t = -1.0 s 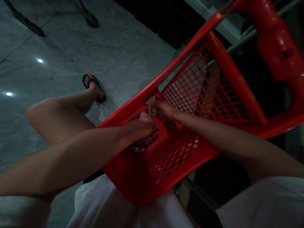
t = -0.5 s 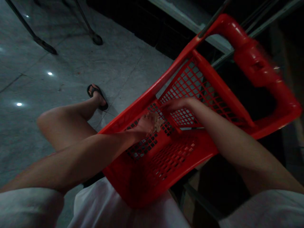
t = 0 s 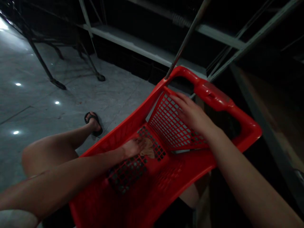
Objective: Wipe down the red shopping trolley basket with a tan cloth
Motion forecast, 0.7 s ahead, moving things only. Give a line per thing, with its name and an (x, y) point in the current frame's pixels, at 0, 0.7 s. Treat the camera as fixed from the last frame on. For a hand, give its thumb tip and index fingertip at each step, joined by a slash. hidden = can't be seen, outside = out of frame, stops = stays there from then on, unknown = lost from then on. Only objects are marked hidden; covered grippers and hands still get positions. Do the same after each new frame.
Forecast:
tan cloth: (147, 148) (146, 129)
left hand: (139, 146)/(147, 144) (144, 131)/(148, 126)
right hand: (179, 109)/(170, 95) (176, 108)/(164, 90)

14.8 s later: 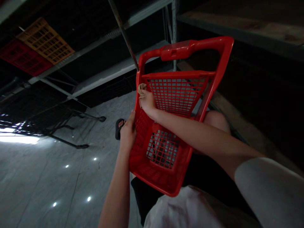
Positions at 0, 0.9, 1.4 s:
tan cloth: hidden (144, 95) (139, 160)

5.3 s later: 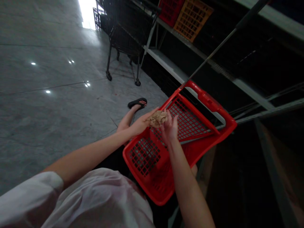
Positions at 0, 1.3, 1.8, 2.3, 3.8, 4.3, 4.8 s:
red shopping trolley: (171, 142) (174, 122) (174, 120) (174, 122) (173, 109) (171, 110) (171, 110)
tan cloth: (158, 118) (164, 91) (165, 134) (162, 93) (166, 83) (157, 94) (151, 102)
left hand: (154, 121)/(160, 109) (159, 100)/(165, 89) (164, 148)/(166, 136) (158, 100)/(160, 85) (164, 92)/(166, 80) unknown
right hand: (176, 115)/(166, 108) (170, 124)/(161, 119) (177, 121)/(164, 116) (168, 124)/(163, 118) (170, 89)/(169, 85) (172, 88)/(171, 84) (173, 88)/(169, 85)

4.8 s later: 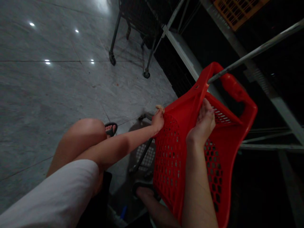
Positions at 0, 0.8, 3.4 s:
red shopping trolley: (197, 146) (199, 149) (191, 134)
tan cloth: (160, 109) (165, 119) hidden
left hand: (162, 114)/(166, 109) (167, 128)/(169, 116) unknown
right hand: (214, 109)/(204, 98) (219, 113)/(210, 104) (190, 112)/(184, 114)

